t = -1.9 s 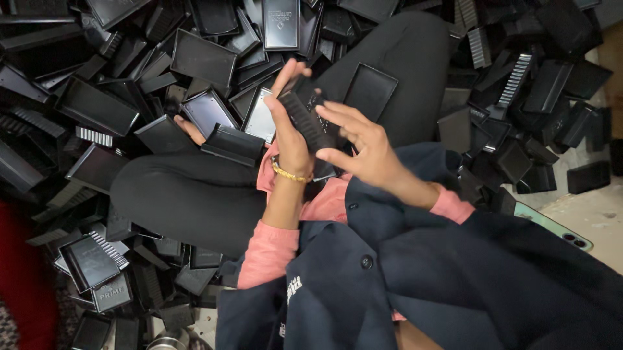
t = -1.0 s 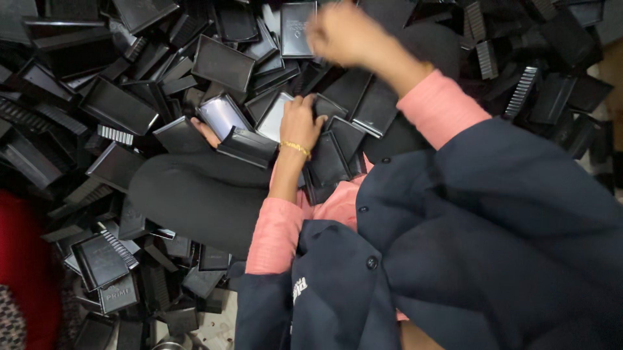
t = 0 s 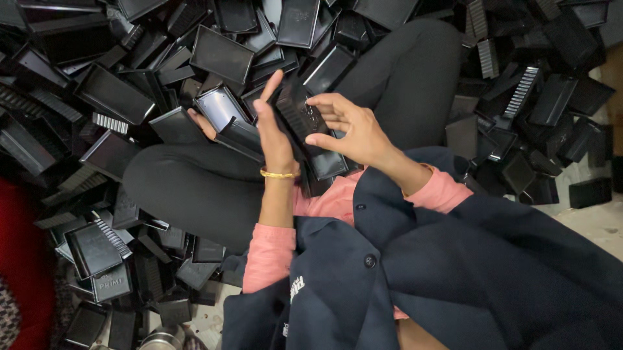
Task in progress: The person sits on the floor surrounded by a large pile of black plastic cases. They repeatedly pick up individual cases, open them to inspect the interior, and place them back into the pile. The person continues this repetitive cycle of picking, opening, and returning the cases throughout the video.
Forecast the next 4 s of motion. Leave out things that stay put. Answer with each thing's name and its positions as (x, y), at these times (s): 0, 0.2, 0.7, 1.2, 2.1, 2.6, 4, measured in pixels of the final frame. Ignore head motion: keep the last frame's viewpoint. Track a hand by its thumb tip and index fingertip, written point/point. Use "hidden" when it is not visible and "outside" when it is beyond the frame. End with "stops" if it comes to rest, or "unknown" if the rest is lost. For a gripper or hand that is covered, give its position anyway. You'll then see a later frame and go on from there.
black plastic case lid: (306, 115) (304, 115) (295, 141) hidden hidden hidden hidden
black plastic case tray: (279, 102) (279, 102) (279, 102) (284, 100) (283, 115) (306, 123) hidden
black plastic case lid: (328, 68) (328, 68) (328, 68) (328, 68) (356, 113) (322, 144) hidden
left hand: (254, 100)/(278, 72) (258, 105)/(279, 75) (260, 111)/(255, 130) (280, 102)/(262, 81) (237, 99)/(264, 66) (278, 107)/(289, 86) (176, 124)/(167, 102)
right hand: (312, 141)/(311, 101) (310, 146)/(309, 106) (311, 148)/(313, 130) unknown

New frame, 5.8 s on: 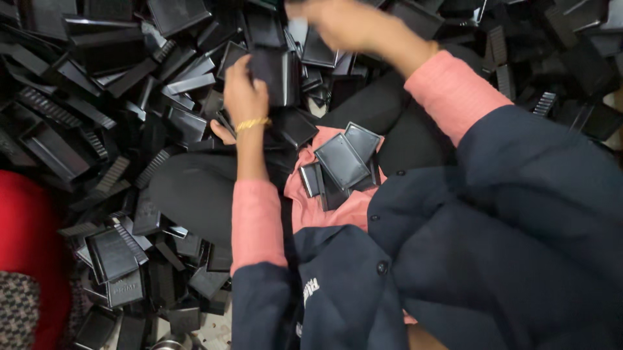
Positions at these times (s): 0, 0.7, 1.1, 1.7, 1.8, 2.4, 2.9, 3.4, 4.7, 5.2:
black plastic case tray: (273, 78) (294, 118) (316, 148) hidden hidden hidden hidden hidden hidden hidden
black plastic case lid: (319, 47) (314, 119) (323, 161) hidden hidden hidden hidden hidden hidden hidden
black plastic case tray: hidden (280, 77) (280, 77) (280, 77) (280, 78) (269, 111) (291, 119) (298, 124) hidden hidden
black plastic case lid: hidden hidden hidden hidden hidden (300, 110) (301, 111) (303, 133) hidden hidden
black plastic case tray: hidden hidden hidden hidden hidden hidden hidden hidden (247, 83) (294, 129)
black plastic case lid: hidden hidden hidden hidden hidden hidden hidden hidden (351, 67) (329, 121)
left hand: (256, 79)/(242, 53) (276, 112)/(291, 83) (284, 110)/(295, 111) (266, 80)/(249, 66) (273, 79)/(249, 54) (231, 102)/(251, 74) (256, 108)/(272, 77) (281, 103)/(269, 118) (235, 98)/(229, 92) (280, 129)/(281, 97)
right hand: (327, 44)/(292, 25) (315, 137)/(321, 93) (319, 148)/(309, 140) (318, 33)/(322, 29) (327, 38)/(318, 19) (313, 131)/(332, 112) (305, 145)/(309, 107) (316, 135)/(316, 120) (351, 87)/(352, 46) (328, 144)/(333, 97)

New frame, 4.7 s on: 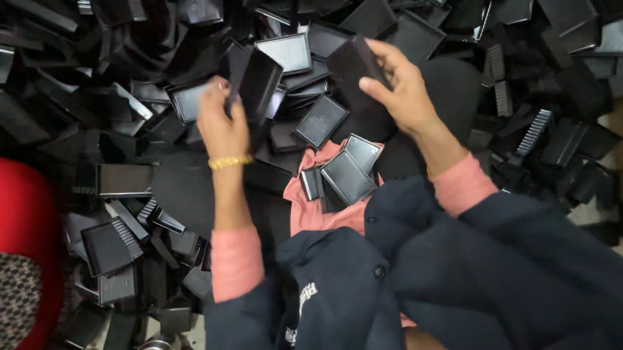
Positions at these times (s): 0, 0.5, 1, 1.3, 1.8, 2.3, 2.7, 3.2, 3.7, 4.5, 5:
black plastic case tray: (255, 86) (299, 131) (321, 128) (316, 134) hidden hidden hidden hidden hidden hidden hidden
black plastic case lid: (358, 74) (334, 126) (332, 133) (318, 150) hidden hidden hidden hidden hidden hidden hidden
black plastic case tray: hidden (244, 69) (244, 69) (244, 69) (248, 70) (290, 123) (321, 122) (313, 135) hidden hidden hidden
black plastic case lid: hidden (332, 45) (332, 45) (332, 45) (332, 45) (327, 109) (329, 117) (311, 149) hidden hidden hidden
black plastic case tray: hidden hidden hidden hidden hidden (199, 70) (199, 70) (199, 70) (199, 70) (267, 133) (282, 130)
black plastic case lid: (284, 53) (284, 53) (284, 53) (284, 53) (284, 53) (284, 53) (284, 53) (284, 53) (284, 53) (307, 68) (297, 122)
left hand: (243, 99)/(236, 93) (286, 130)/(288, 100) (313, 130)/(313, 102) (296, 117)/(284, 132) (270, 110)/(261, 97) (265, 100)/(283, 85) (296, 107)/(308, 88) (284, 109)/(274, 123) (236, 82)/(226, 90) (218, 118)/(247, 101) (247, 104)/(276, 84)
right hand: (358, 93)/(361, 53) (332, 148)/(340, 102) (334, 150)/(331, 121) (334, 157)/(330, 145) (319, 41)/(325, 20) (338, 107)/(339, 79) (327, 144)/(338, 94) (322, 158)/(320, 135) outside (316, 91)/(320, 64) (308, 154)/(308, 125)

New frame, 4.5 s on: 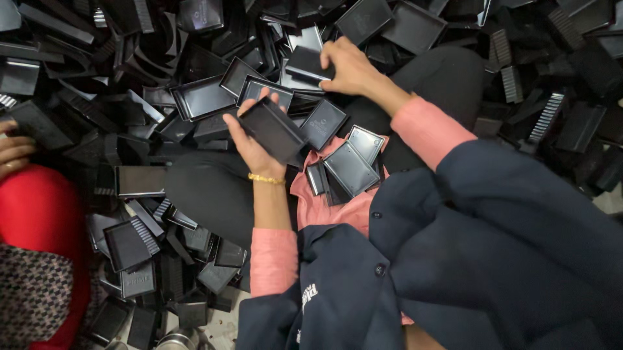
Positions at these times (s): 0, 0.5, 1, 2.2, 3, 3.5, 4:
black plastic case tray: (273, 129) (287, 126) (294, 117) hidden hidden hidden hidden
black plastic case lid: (310, 64) (299, 117) (306, 111) hidden hidden hidden hidden
black ribbed plastic case: hidden hidden hidden (255, 74) (266, 98) (265, 120) hidden
black plastic case tray: hidden hidden hidden hidden hidden (250, 87) (274, 87)
left hand: (225, 117)/(252, 99) (252, 102)/(280, 81) (259, 104)/(285, 79) (282, 74)/(286, 63) (223, 89)/(244, 60) (209, 100)/(244, 108) (247, 79)/(240, 72)
right hand: (320, 87)/(323, 60) (312, 148)/(311, 119) (316, 145)/(324, 108) (306, 53)/(301, 27) (281, 134)/(277, 92) (283, 135)/(291, 115) (315, 51)/(327, 32)

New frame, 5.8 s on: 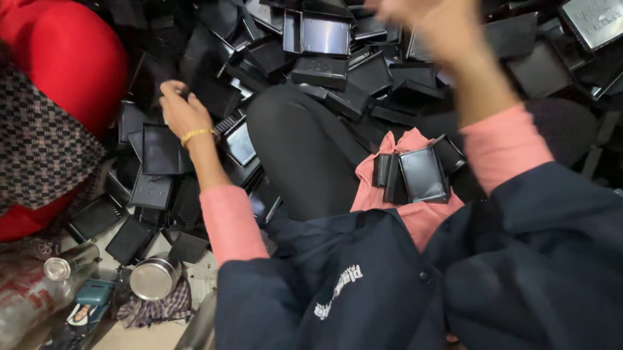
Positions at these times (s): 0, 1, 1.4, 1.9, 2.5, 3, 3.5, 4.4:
black ribbed plastic case: (156, 83) (271, 99) (288, 115) (295, 112) hidden hidden hidden hidden
black tray with ribbed edge: (165, 150) (165, 150) (165, 150) (165, 150) (172, 105) (299, 23) hidden hidden
black ribbed plastic case: hidden hidden hidden hidden hidden (381, 77) (406, 95) (387, 125)
left hand: (190, 95)/(178, 83) (212, 101)/(243, 63) (241, 96)/(270, 77) (230, 98)/(232, 107) (178, 104)/(156, 90) (280, 14)/outside (394, 104)/(385, 73) (372, 76)/(355, 93)

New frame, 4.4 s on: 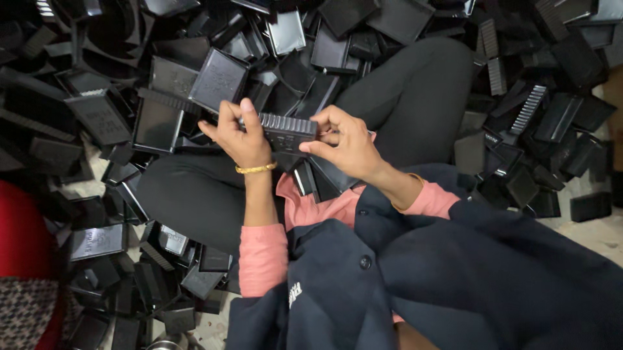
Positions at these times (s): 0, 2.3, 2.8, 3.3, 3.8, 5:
black plastic case tray: hidden (265, 84) (281, 100) (283, 112) hidden hidden
black plastic case lid: hidden (354, 11) (296, 98) (285, 129) hidden hidden
left hand: (245, 98)/(244, 117) (261, 92)/(237, 65) (248, 87)/(266, 56) (235, 90)/(254, 97) (189, 76)/(192, 58) (187, 120)/(214, 96)
right hand: (306, 145)/(311, 126) (366, 29)/outside (290, 137)/(303, 89) (309, 139)/(315, 118) (285, 53)/(276, 24) (316, 119)/(313, 83)

